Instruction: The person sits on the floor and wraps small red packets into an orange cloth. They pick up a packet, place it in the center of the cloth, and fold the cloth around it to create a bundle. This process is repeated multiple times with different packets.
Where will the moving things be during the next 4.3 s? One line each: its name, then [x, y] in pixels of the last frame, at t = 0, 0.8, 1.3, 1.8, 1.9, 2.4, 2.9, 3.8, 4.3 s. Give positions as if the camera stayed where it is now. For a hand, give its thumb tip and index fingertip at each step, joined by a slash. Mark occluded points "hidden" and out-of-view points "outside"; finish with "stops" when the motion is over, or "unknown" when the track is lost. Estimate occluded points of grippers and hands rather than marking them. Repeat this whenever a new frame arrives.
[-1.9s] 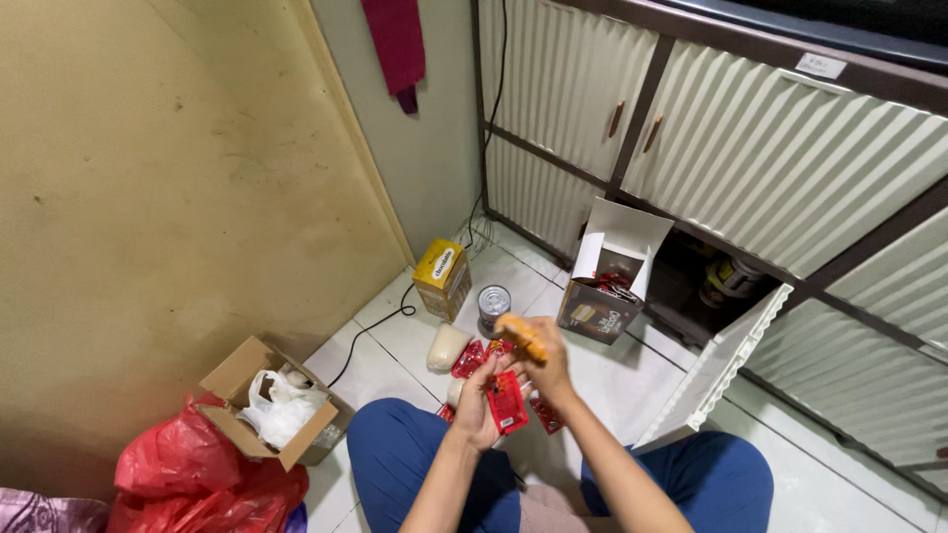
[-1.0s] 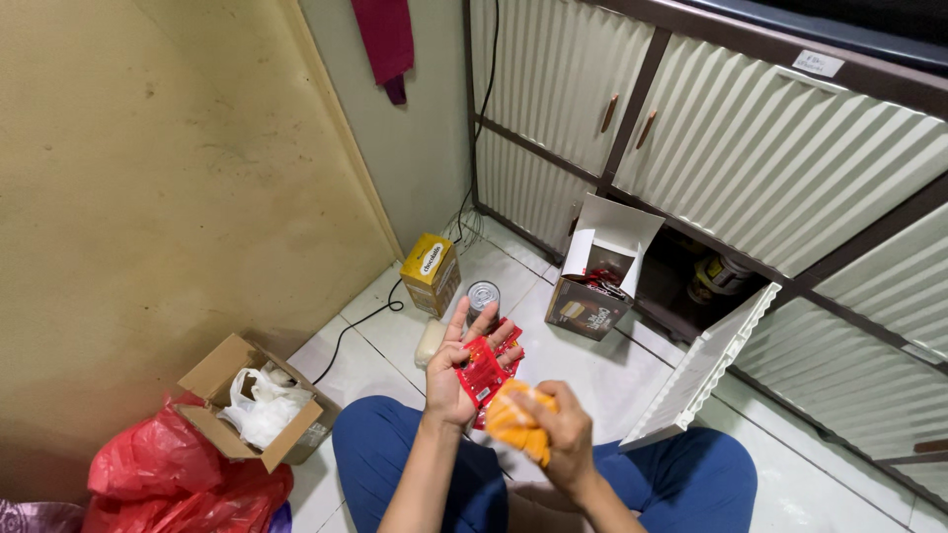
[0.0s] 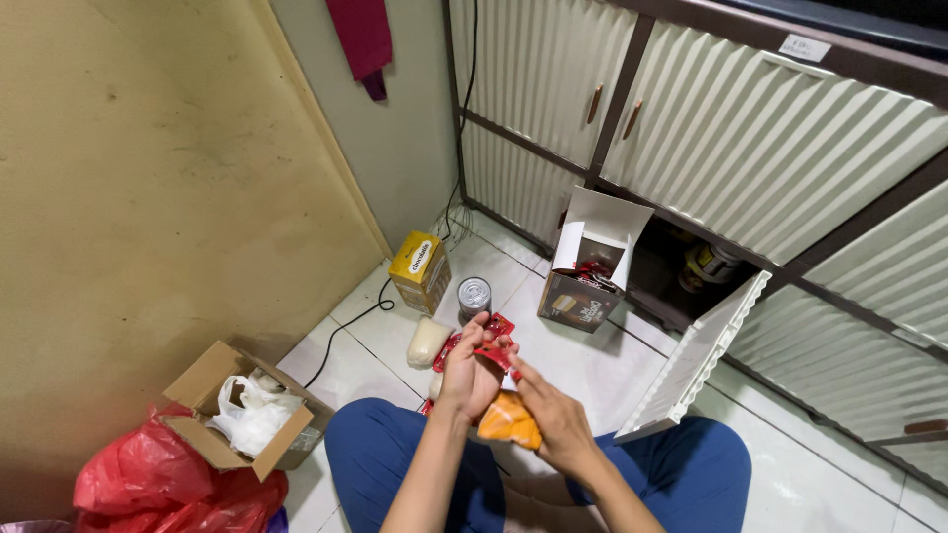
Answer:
orange cloth: [510, 419] [553, 326] [540, 353] [550, 350] [528, 357] [486, 375] [481, 385] [482, 411] [484, 416]
red sauce packet: [496, 354] [588, 263] [588, 263] hidden hidden hidden hidden hidden hidden
left hand: [479, 330]/[484, 315] [479, 348]/[464, 336] [486, 365]/[468, 342] [493, 341]/[491, 329] [492, 335]/[498, 321] [430, 349]/[496, 324] [416, 357]/[484, 321] [395, 366]/[476, 326] [403, 374]/[490, 339]
right hand: [508, 421]/[516, 379] [557, 337]/[568, 299] [544, 366]/[547, 330] [550, 360]/[548, 329] [522, 371]/[532, 336] [481, 384]/[484, 348] [473, 398]/[477, 359] [471, 425]/[475, 386] [474, 432]/[474, 394]

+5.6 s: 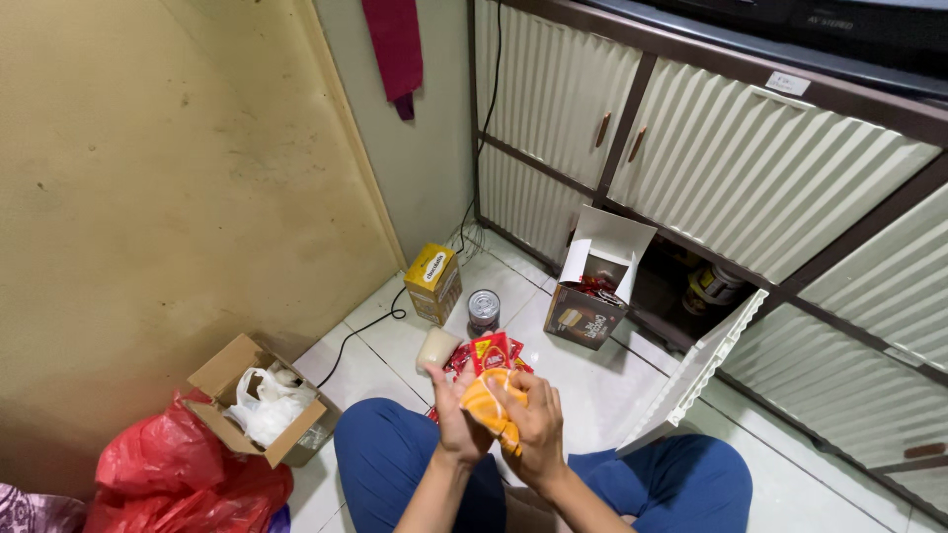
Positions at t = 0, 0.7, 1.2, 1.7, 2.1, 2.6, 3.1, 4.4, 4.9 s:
orange cloth: [490, 403] [518, 399] [490, 416] [492, 399] [573, 360] [566, 395] [595, 313] [512, 354] [490, 373]
red sauce packet: [492, 357] [497, 369] [497, 364] [502, 362] [509, 378] [541, 353] [619, 271] [603, 293] [603, 293]
left hand: [423, 365]/[497, 340] [495, 359]/[491, 340] [436, 350]/[504, 327] [449, 363]/[512, 339] [507, 373]/[512, 361] [518, 356]/[521, 346] [506, 361]/[503, 354] [479, 330]/[511, 314] [428, 339]/[495, 313]
right hand: [491, 414]/[490, 378] [507, 403]/[505, 391] [484, 430]/[481, 398] [482, 413]/[487, 375] [565, 350]/[563, 329] [562, 388]/[557, 366] [595, 306]/[591, 297] [505, 367]/[508, 336] [485, 386]/[486, 351]

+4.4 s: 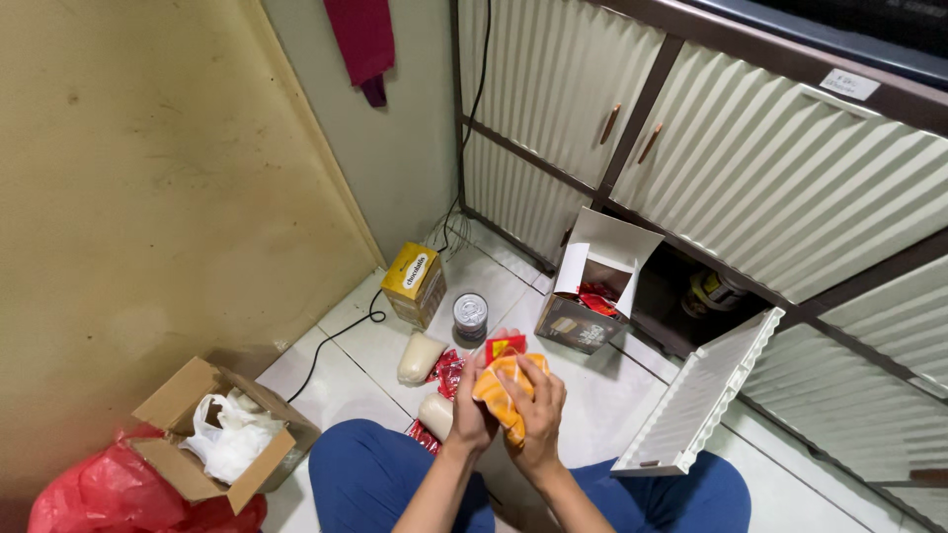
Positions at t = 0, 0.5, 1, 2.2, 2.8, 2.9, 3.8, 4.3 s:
orange cloth: [507, 389] [482, 423] [474, 430] [505, 390] [487, 412] [497, 390] [508, 381] [541, 416]
red sauce packet: [505, 352] [489, 367] [485, 371] [496, 415] hidden hidden [498, 416] [502, 386]
left hand: [469, 355]/[504, 334] [410, 380]/[487, 345] [407, 391]/[479, 352] [422, 401]/[506, 366] [430, 398]/[504, 370] [428, 399]/[511, 367] [480, 405]/[513, 382] [500, 383]/[488, 349]
right hand: [499, 404]/[502, 369] [476, 436]/[477, 398] [467, 451]/[471, 402] [495, 401]/[503, 358] [477, 425]/[483, 383] [487, 401]/[496, 361] [501, 388]/[509, 351] [524, 406]/[522, 391]

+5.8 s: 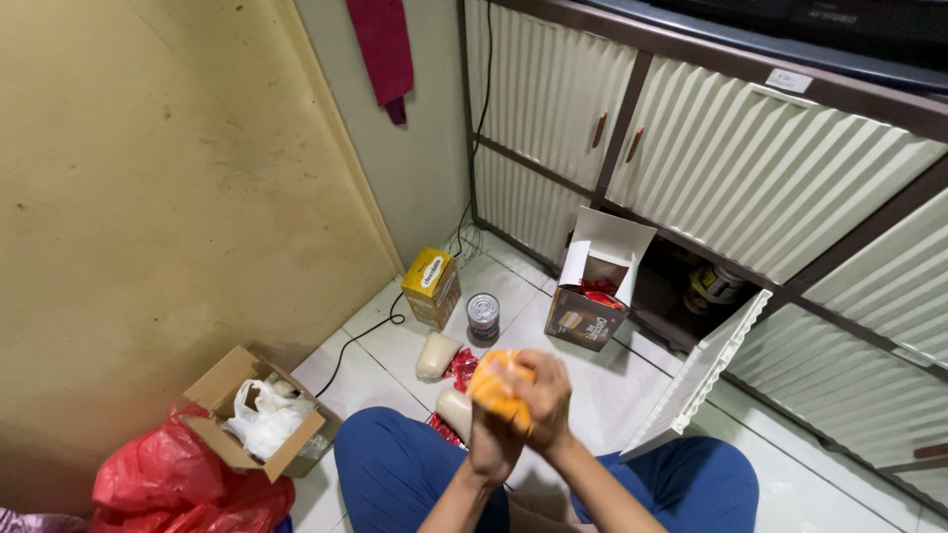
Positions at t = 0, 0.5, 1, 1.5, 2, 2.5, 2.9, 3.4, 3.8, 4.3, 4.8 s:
orange cloth: [501, 386] [488, 438] [504, 399] [492, 385] [518, 357] [516, 366] [574, 383] [573, 392] [594, 315] [562, 348] [553, 358]
red sauce packet: hidden [516, 386] [500, 370] [506, 337] [538, 309] [513, 319] [501, 323] [563, 324] [616, 275] [595, 284] [595, 284]
left hand: [477, 381]/[516, 361] [446, 372]/[528, 353] [439, 367]/[510, 345] [438, 335]/[516, 307] [467, 304]/[546, 274] [493, 317]/[517, 287] [484, 304]/[503, 280] [537, 304]/[551, 305] [556, 279]/[568, 280] [526, 348]/[516, 340] [509, 378]/[497, 370]
right hand: [493, 393]/[496, 360] [476, 450]/[484, 411] [492, 405]/[506, 371] [485, 393]/[489, 359] [504, 362]/[521, 326] [505, 364]/[519, 336] [564, 386]/[564, 325] [565, 389]/[566, 342] [588, 301]/[611, 288] [555, 336]/[565, 323] [546, 347]/[551, 336]

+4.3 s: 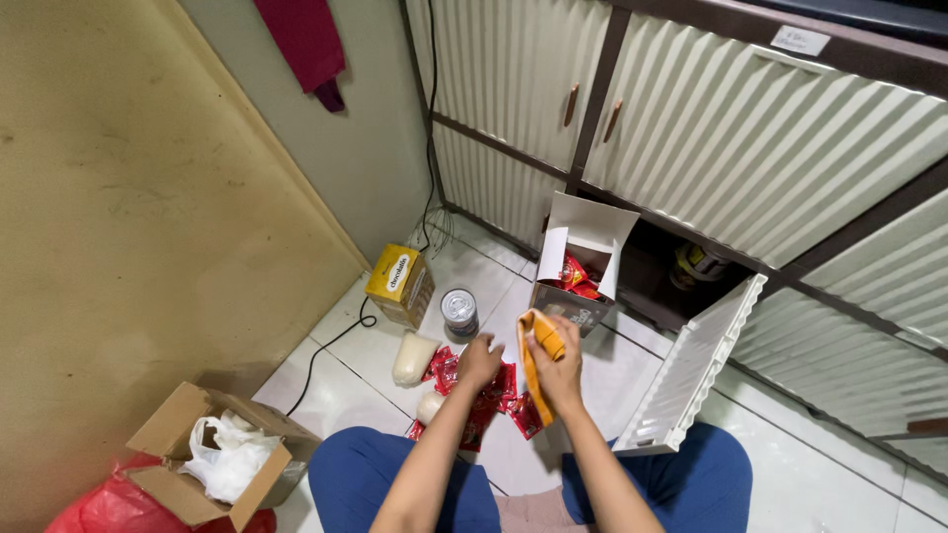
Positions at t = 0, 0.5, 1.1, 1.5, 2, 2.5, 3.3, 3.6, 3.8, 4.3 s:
orange cloth: [539, 349] [531, 361] [474, 367] [469, 349] [490, 341] [466, 374] [463, 373] [487, 356] [483, 390] [485, 396]
red sauce packet: hidden hidden [476, 317] hidden hidden hidden hidden [460, 365] [448, 341] [458, 344]
left hand: [503, 343]/[492, 334] [489, 373]/[476, 365] [420, 328]/[476, 297] [404, 354]/[481, 314] [425, 378]/[509, 330] [403, 379]/[478, 330] [402, 377]/[479, 331] [376, 377]/[475, 323] [355, 372]/[458, 318] [363, 376]/[471, 327]
right hand: [530, 338]/[540, 321] [522, 350]/[527, 336] [464, 386]/[466, 347] [461, 367]/[468, 323] [471, 355]/[493, 307] [441, 392]/[460, 345] [447, 389]/[451, 346] [475, 368]/[484, 326] [463, 404]/[476, 358] [468, 415]/[475, 371]

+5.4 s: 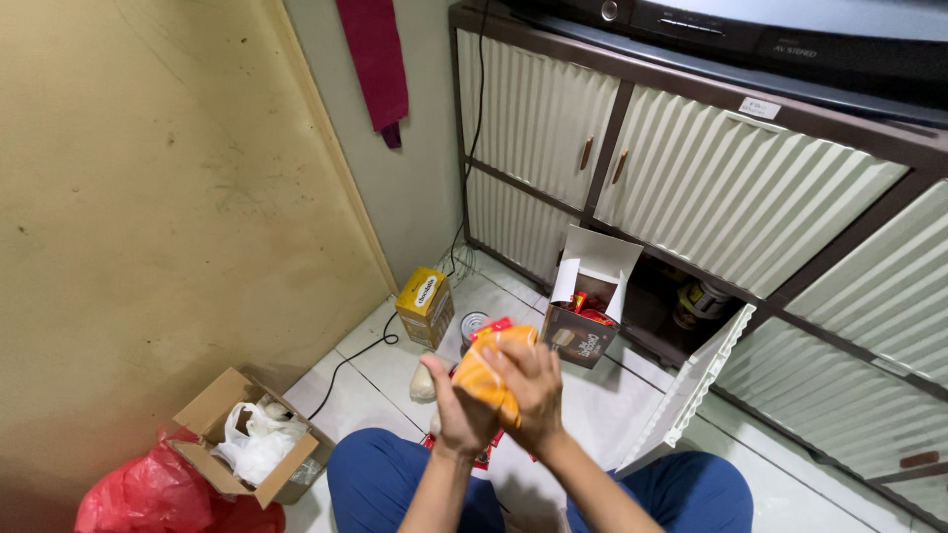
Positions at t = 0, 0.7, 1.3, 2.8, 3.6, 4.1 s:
orange cloth: [492, 370] [504, 371] [556, 329] [501, 360] [540, 349] [547, 413]
red sauce packet: [493, 336] [482, 342] [514, 373] hidden [505, 376] [516, 360]
left hand: [421, 358]/[493, 323] [411, 364]/[492, 329] [510, 364]/[518, 347] [453, 361]/[520, 341] [491, 358]/[513, 343] [491, 341]/[515, 338]
right hand: [479, 386]/[488, 347] [490, 376]/[503, 343] [548, 334]/[545, 315] [490, 373]/[499, 335] [531, 347]/[548, 318] [543, 408]/[532, 374]

